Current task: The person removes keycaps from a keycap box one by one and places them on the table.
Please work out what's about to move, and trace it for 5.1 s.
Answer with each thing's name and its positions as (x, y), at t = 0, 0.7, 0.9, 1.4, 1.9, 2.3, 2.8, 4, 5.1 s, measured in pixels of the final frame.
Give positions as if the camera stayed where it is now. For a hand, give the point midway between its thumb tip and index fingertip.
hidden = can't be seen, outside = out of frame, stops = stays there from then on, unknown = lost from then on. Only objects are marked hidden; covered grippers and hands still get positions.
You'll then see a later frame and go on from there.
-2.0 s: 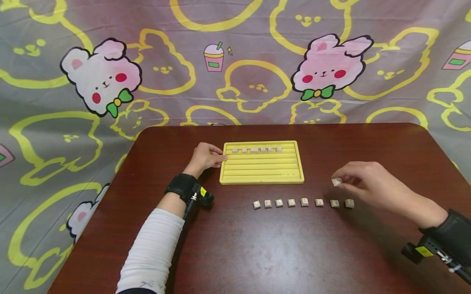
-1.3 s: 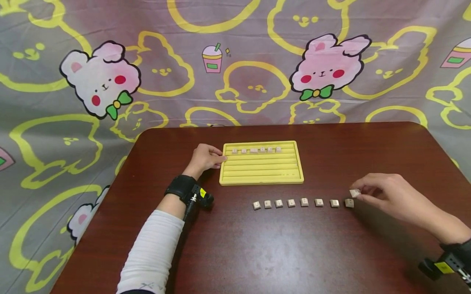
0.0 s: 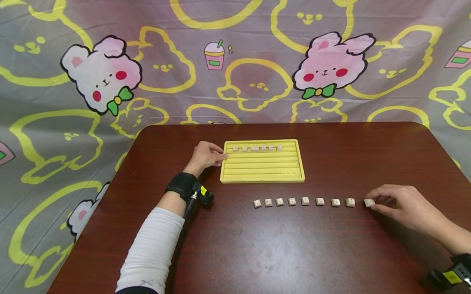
right hand: (352, 201) (352, 201) (353, 201) (352, 201) (352, 201) (352, 201) (351, 201) (353, 202) (359, 192)

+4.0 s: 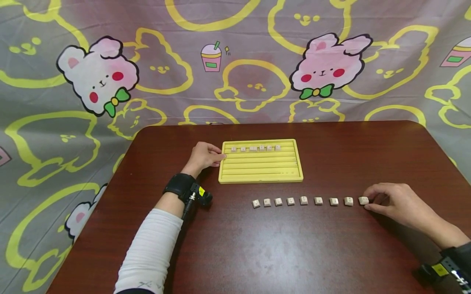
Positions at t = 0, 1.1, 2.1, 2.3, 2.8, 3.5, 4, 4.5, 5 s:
right hand: (350, 202) (356, 192) (279, 158) (270, 152) (264, 147) (263, 149) (262, 149) (263, 148) (268, 154)

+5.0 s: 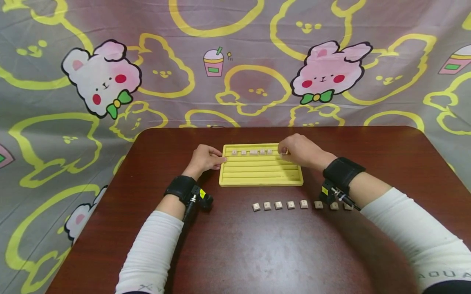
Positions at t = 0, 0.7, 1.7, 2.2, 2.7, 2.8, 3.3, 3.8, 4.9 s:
beige keycap: (283, 153) (289, 159) (314, 171) (328, 175) (346, 184) (350, 186) (365, 193) (379, 199) (380, 204)
right hand: (268, 157) (275, 161) (297, 172) (311, 177) (329, 186) (331, 187) (347, 194) (359, 199) (361, 204)

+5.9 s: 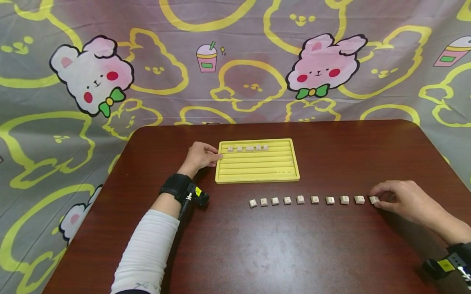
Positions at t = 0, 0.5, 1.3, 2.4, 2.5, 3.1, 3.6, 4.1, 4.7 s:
right hand: (356, 199) (357, 198) (361, 196) (290, 172) (284, 170) (262, 154) (255, 149) stops

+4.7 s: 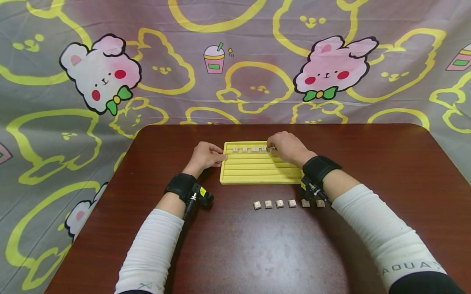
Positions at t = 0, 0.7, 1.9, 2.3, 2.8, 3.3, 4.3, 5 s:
beige keycap: (272, 149) (276, 146) (301, 162) (314, 167) (334, 169) (351, 171) (390, 191) (398, 200)
right hand: (258, 151) (260, 150) (286, 164) (299, 168) (319, 172) (335, 175) (372, 190) (379, 198)

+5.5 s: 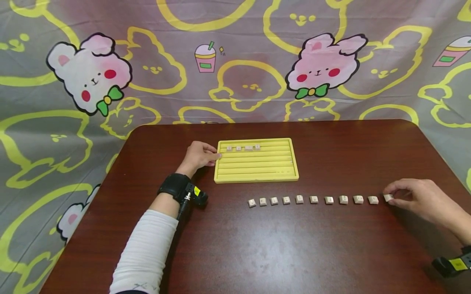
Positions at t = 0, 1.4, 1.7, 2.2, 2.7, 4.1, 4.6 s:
right hand: (370, 196) (369, 198) (372, 197) (376, 187) (334, 168) (250, 150) (246, 150)

